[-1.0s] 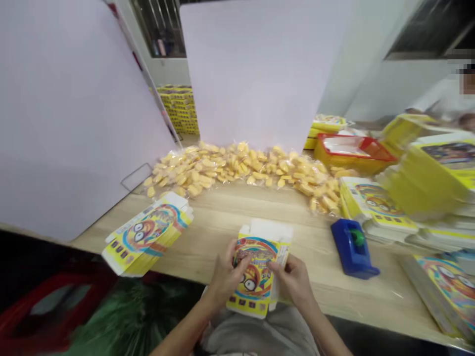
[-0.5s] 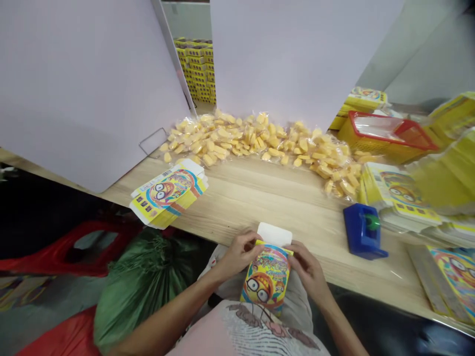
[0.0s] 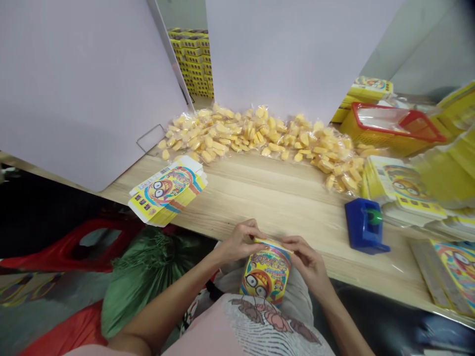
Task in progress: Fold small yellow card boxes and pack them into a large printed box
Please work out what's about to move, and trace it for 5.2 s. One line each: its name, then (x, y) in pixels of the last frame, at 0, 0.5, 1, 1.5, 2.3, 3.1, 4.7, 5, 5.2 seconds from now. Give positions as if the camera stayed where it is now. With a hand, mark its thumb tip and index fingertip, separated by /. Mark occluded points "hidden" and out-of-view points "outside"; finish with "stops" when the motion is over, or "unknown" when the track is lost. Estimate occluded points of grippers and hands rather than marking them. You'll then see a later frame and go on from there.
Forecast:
yellow cartoon card box: (266, 271) (271, 271) (273, 271) (269, 269) (262, 243) (256, 252) hidden (287, 226) (285, 229)
yellow cartoon card box: (165, 187) (165, 187) (165, 187) (165, 187) (165, 187) (165, 187) (166, 188) (175, 192) (170, 184)
left hand: (265, 245)/(270, 241) (273, 238)/(277, 242) (278, 239)/(277, 245) (269, 244)/(273, 242) (271, 215)/(270, 212) (289, 235)/(288, 234) (190, 200)/(176, 174) (178, 199)/(168, 174) (173, 194)/(158, 167)
right hand: (288, 252)/(283, 248) (293, 245)/(292, 249) (297, 248)/(294, 252) (288, 253)/(284, 251) (383, 231)/(380, 235) (311, 243)/(313, 250) unknown

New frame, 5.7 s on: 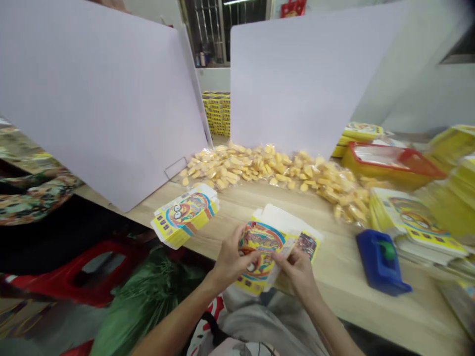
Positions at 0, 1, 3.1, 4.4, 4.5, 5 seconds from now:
yellow cartoon card box: (306, 245) (306, 245) (306, 245) (306, 245) (306, 245) (266, 230)
yellow cartoon card box: (263, 249) (283, 316) (261, 273) (251, 285) (247, 275) (310, 244)
left hand: (260, 253)/(253, 230) (283, 278)/(286, 274) (283, 241)/(283, 240) (283, 261)/(286, 260) (265, 246)/(272, 232) (196, 220)/(188, 196)
right hand: (271, 254)/(269, 249) (311, 294)/(304, 284) (403, 285)/(394, 292) (292, 269)/(283, 274) (283, 264)/(280, 268) (269, 252)/(264, 252)

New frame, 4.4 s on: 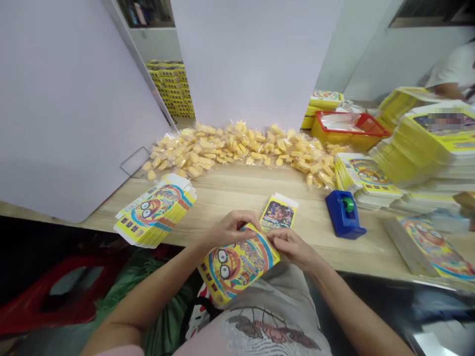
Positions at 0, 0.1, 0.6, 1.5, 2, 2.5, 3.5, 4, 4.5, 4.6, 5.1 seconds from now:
yellow cartoon card box: (278, 215) (278, 215) (246, 211) (251, 206) (254, 204) stops
yellow cartoon card box: (237, 263) (232, 256) (286, 214) stops
yellow cartoon card box: (154, 207) (154, 207) (158, 210) (236, 219) (271, 270) (267, 281) (266, 276) (267, 266) (251, 256) (250, 254) (250, 263)
left hand: (259, 238)/(262, 235) (240, 228)/(247, 213) (168, 217)/(153, 193) (232, 245)/(214, 205) (263, 261)/(260, 236) (262, 253)/(266, 242) (266, 251)/(267, 249) (270, 236)/(268, 229) (261, 225)/(261, 218) (264, 225)/(264, 219) (280, 239)/(282, 238)
right hand: (269, 242)/(262, 248) (260, 240)/(259, 244) (249, 231)/(245, 232) (237, 245)/(237, 237) (289, 267)/(291, 238) (288, 260)/(285, 247) (286, 260)/(283, 251) (358, 216)/(356, 220) (360, 229)/(354, 233) (359, 230)/(354, 235) (294, 246)/(301, 253)

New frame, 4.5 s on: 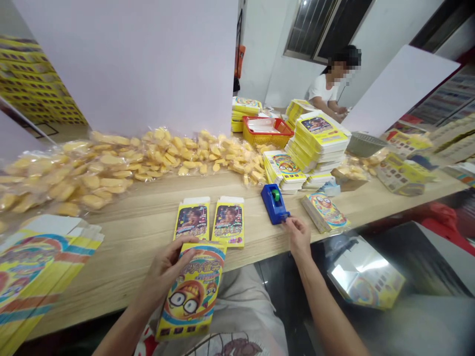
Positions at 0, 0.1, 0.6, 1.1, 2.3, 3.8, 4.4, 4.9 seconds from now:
yellow cartoon card box: (192, 221) (192, 221) (192, 221) (192, 221) (138, 253) (143, 244) stops
yellow cartoon card box: (229, 222) (229, 222) (229, 222) (229, 222) (199, 230) (191, 228) stops
yellow cartoon card box: (193, 290) (192, 288) (195, 296) (193, 310) (229, 224) stops
yellow cartoon card box: (26, 267) (26, 267) (26, 267) (26, 267) outside (212, 313) stops
left hand: (195, 251)/(197, 240) (198, 249)/(200, 241) (218, 259)/(222, 255) (207, 276)/(215, 267) (21, 301)/outside (198, 282)/(197, 265) (204, 279)/(209, 272) (207, 281)/(209, 278)
right hand: (287, 218)/(285, 222) (286, 219)/(285, 224) (232, 260)/(241, 264) (209, 282)/(218, 270) (161, 271)/(150, 274) (233, 272)/(231, 251) (229, 272)/(230, 268) (232, 277)/(229, 276)

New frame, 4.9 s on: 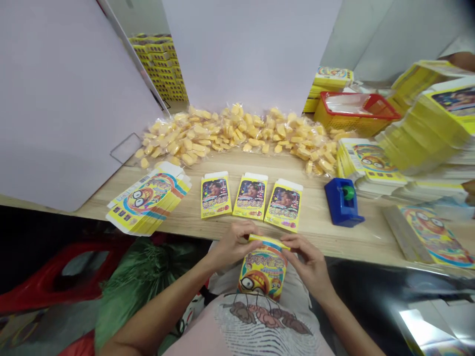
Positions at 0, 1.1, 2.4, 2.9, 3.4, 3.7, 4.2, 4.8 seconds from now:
yellow cartoon card box: (263, 267) (255, 245) (252, 260) (274, 240) (287, 203) (285, 203) (286, 198) (286, 198)
yellow cartoon card box: (147, 196) (147, 196) (147, 196) (147, 196) (154, 199) (146, 194) (247, 229) (264, 270)
left hand: (264, 242)/(265, 241) (266, 213)/(267, 207) (287, 239)/(289, 239) (257, 222)/(267, 192) (169, 202)/(152, 178) (161, 198)/(142, 171) (249, 237)/(233, 203) (258, 244)/(259, 244)
right hand: (286, 250)/(283, 248) (363, 213)/(356, 215) (282, 248)/(288, 242) (302, 253)/(294, 246) (291, 232)/(289, 221) (280, 237)/(277, 221) (256, 232)/(254, 229) (289, 255)/(284, 247)

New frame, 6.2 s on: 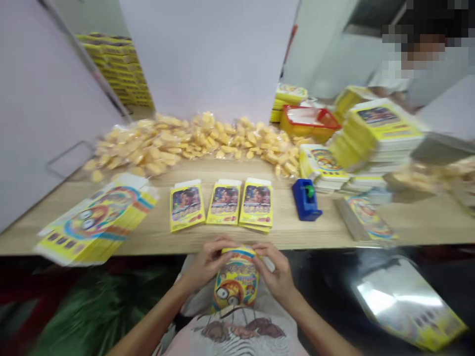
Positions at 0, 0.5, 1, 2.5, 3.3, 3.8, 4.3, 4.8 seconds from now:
yellow cartoon card box: (236, 278) (244, 273) (233, 259) (205, 232) (214, 210) stops
yellow cartoon card box: (96, 216) (96, 216) (96, 216) (96, 216) (103, 210) (231, 245) (244, 276) (243, 284)
left hand: (235, 252)/(242, 249) (237, 245)/(241, 239) (233, 226)/(236, 219) (159, 215)/(166, 186) (116, 223)/(87, 188) (218, 245)/(217, 229) (234, 255)/(237, 248) (237, 255)/(241, 253)
right hand: (256, 260)/(252, 258) (318, 203)/(318, 207) (320, 214)/(315, 218) (232, 243)/(231, 233) (217, 239)/(214, 230) (242, 247)/(244, 241) (268, 257)/(261, 250) (267, 260)/(265, 256)

